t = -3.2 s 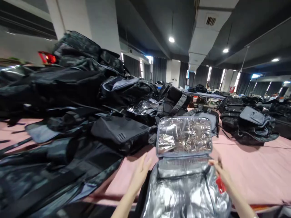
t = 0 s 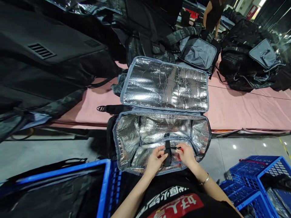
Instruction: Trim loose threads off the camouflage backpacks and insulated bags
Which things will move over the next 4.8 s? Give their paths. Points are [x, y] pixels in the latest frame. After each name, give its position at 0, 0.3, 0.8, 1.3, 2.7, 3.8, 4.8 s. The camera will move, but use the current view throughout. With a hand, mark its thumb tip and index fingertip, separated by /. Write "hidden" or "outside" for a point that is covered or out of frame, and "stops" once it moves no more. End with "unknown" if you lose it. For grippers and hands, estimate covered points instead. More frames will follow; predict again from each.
camouflage insulated bag with silver lining: [162, 119] [162, 119] [161, 118] [162, 119] [161, 119] [155, 120] [164, 119]
red-handled thread snips: [179, 150] [178, 150] [174, 150] [170, 148] [177, 157] [207, 157] [207, 160]
left hand: [168, 154]/[165, 148] [169, 154]/[165, 148] [169, 154]/[165, 148] [166, 153]/[166, 148] [165, 147]/[166, 150] [168, 150]/[167, 149] [122, 170]/[117, 179]
right hand: [178, 150]/[176, 148] [176, 151]/[174, 150] [174, 151]/[172, 149] [166, 152]/[167, 150] [172, 149]/[171, 147] [205, 153]/[206, 157] [205, 152]/[207, 157]

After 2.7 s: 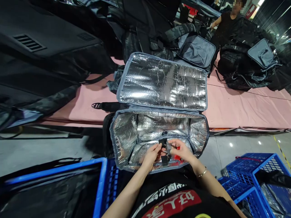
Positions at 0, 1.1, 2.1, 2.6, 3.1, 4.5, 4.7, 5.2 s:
camouflage insulated bag with silver lining: [159, 117] [153, 118] [162, 118] [159, 127] [156, 126] [158, 128] stops
red-handled thread snips: [176, 155] [205, 155] [204, 158] [186, 127] [183, 130] [187, 134] [186, 135] [182, 135]
left hand: [163, 145]/[164, 149] [166, 149]/[165, 147] [119, 169]/[115, 178] unknown
right hand: [170, 148]/[169, 145] [203, 151]/[203, 155] [203, 150]/[204, 155] [184, 116]/[182, 121] [183, 118]/[178, 125] [184, 134]/[186, 132] [184, 135]/[184, 133] [180, 136]/[181, 134]

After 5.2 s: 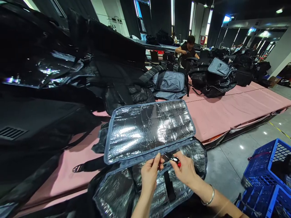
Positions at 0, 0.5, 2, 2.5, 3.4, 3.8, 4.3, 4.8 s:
red-handled thread snips: [175, 160] [173, 160] [170, 136] [182, 134] [167, 137] [171, 135] [171, 135] [187, 134]
left hand: [161, 155]/[163, 161] [161, 155]/[163, 161] [162, 144]/[162, 146] [162, 145]/[163, 148] [159, 162]/[160, 163] [150, 144]/[151, 143] [151, 140]/[151, 145] [151, 141]/[152, 145]
right hand: [173, 161]/[174, 159] [171, 161]/[171, 160] [168, 137]/[167, 136] [176, 136]/[174, 137] [170, 138]/[164, 138] [165, 138]/[167, 139] [169, 137]/[167, 135] [171, 137]/[170, 140]

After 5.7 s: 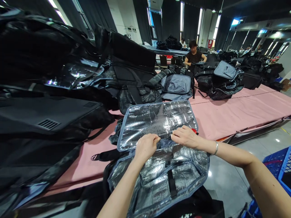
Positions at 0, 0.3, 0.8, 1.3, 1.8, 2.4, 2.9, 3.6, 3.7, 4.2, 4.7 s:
red-handled thread snips: [190, 131] [188, 126] [173, 134] [190, 132] [190, 131] [172, 133] [171, 135] [173, 133] [174, 133] [181, 133] [190, 131]
left hand: [158, 138]/[158, 142] [158, 138]/[158, 142] [158, 138]/[158, 143] [159, 138]/[159, 142] [159, 138]/[159, 142] [158, 138]/[159, 142] [158, 138]/[158, 142] [167, 140]/[166, 138] [168, 140]/[168, 139] [166, 141]/[167, 141] [167, 143]/[167, 144]
right hand: [175, 135]/[175, 138] [172, 135]/[174, 136] [174, 134]/[174, 135] [175, 136]/[175, 140] [175, 136]/[175, 140] [172, 134]/[170, 134] [172, 134]/[171, 134] [171, 136]/[173, 136] [171, 137]/[173, 136] [176, 133]/[176, 132] [176, 133]/[176, 135]

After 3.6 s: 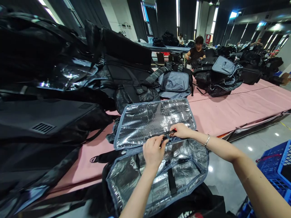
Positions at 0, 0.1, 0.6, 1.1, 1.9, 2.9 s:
red-handled thread snips: [172, 132] [172, 132] [179, 132] [188, 130] [184, 153] [188, 153]
left hand: [165, 140]/[164, 137] [166, 140]/[166, 138] [164, 141]/[165, 141] [165, 142]/[166, 144] [156, 151]/[162, 149] [157, 141]/[157, 141]
right hand: [170, 136]/[172, 135] [170, 136]/[172, 135] [174, 133]/[174, 132] [174, 132]/[174, 134] [175, 141]/[182, 147] [181, 140]/[181, 146]

